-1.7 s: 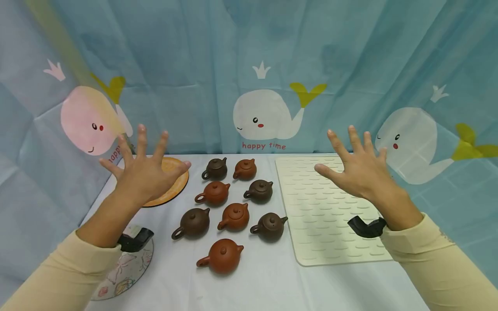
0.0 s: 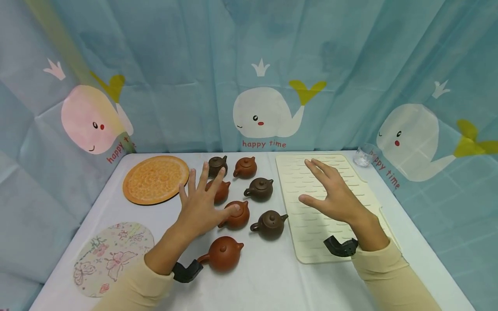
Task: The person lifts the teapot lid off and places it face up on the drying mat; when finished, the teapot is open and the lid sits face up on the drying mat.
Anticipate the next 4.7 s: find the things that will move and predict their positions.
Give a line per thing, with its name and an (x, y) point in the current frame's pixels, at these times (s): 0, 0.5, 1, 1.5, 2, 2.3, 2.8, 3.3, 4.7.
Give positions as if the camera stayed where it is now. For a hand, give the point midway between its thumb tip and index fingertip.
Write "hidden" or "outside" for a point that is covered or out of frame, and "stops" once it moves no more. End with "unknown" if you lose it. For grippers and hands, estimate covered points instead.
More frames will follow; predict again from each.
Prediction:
dark brown teapot lid: (272, 219) (272, 219) (272, 219) (272, 219) (272, 219) (272, 219) (272, 218) (272, 216) (292, 213)
left hand: (226, 188) (234, 199) (244, 212) (248, 220) (250, 223) (252, 225) stops
right hand: (300, 181) (287, 190) (278, 205) (271, 213) (267, 218) (265, 220) (267, 219) (274, 219) (282, 214)

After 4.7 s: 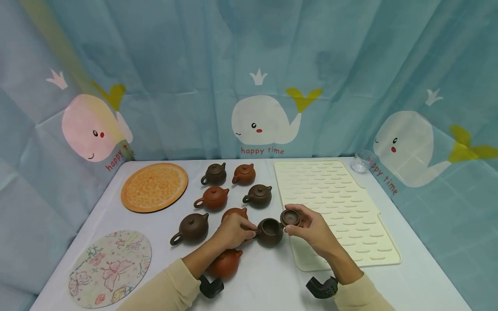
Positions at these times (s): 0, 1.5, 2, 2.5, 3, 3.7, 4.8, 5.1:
dark brown teapot lid: (291, 219) (361, 228) (373, 238) (370, 243) (366, 243) stops
left hand: (251, 234) (251, 234) (251, 234) (251, 234) (248, 232) (229, 215) (198, 243) (198, 249)
right hand: (281, 220) (355, 230) (366, 236) (364, 243) (362, 243) (367, 237) (333, 220) (317, 222)

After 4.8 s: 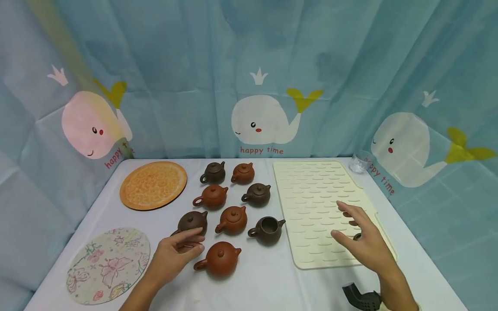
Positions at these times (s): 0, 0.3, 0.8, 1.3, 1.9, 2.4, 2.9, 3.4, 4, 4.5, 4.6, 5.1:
larger red clay teapot lid: (221, 253) (221, 253) (221, 253) (221, 253) (221, 253) (221, 253) (220, 253) (219, 255) (219, 248) (226, 236) (228, 233) (251, 226)
left hand: (197, 240) (197, 247) (196, 259) (196, 263) stops
right hand: (331, 218) (316, 220) (291, 219) (259, 225) (225, 243) (212, 255) (211, 258) (215, 254) (220, 248) (224, 230) (226, 228) (248, 226)

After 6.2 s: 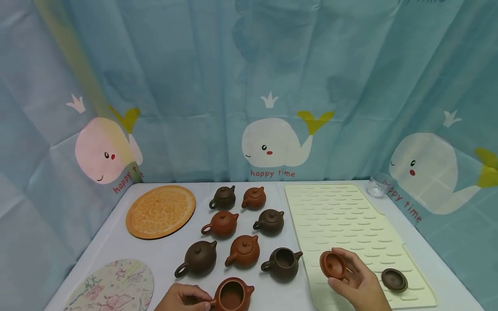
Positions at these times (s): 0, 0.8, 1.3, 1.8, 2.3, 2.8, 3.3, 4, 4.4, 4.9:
larger red clay teapot lid: (333, 265) (351, 281) (354, 284) (354, 286) (354, 285) (359, 290) (358, 287) (348, 279) stops
left hand: (205, 304) (205, 304) (206, 304) (206, 304) (205, 303) (204, 299) (205, 304) (205, 304) (202, 296) (206, 267)
right hand: (327, 266) (343, 282) (348, 287) (347, 288) (347, 287) (347, 290) (347, 290) (338, 279) (342, 278) (347, 257)

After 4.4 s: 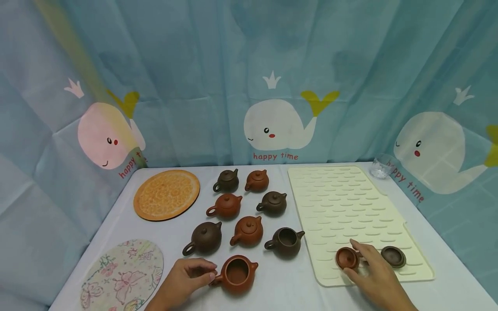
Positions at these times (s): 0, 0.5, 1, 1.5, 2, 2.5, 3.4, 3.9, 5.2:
smaller red clay teapot lid: (249, 225) (249, 225) (249, 225) (249, 225) (249, 225) (249, 225) (248, 225) (248, 225) (258, 213)
left hand: (209, 274) (212, 248) (222, 238) (227, 235) (227, 236) stops
right hand: (342, 257) (347, 239) (318, 225) (283, 224) (261, 222) (247, 221) (241, 224) (241, 223) (250, 207)

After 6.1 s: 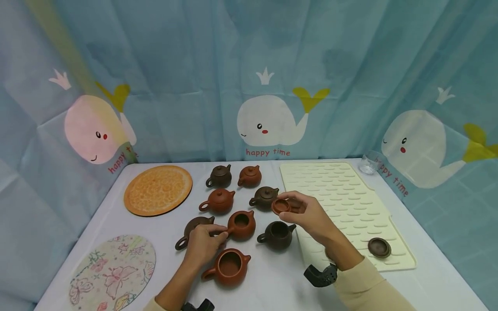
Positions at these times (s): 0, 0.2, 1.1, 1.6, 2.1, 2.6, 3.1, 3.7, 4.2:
smaller red clay teapot lid: (281, 206) (296, 208) (343, 208) (355, 213) (360, 218) (362, 223) (360, 225) stops
right hand: (274, 208) (290, 209) (337, 209) (348, 215) (354, 217) (355, 224) (353, 228) stops

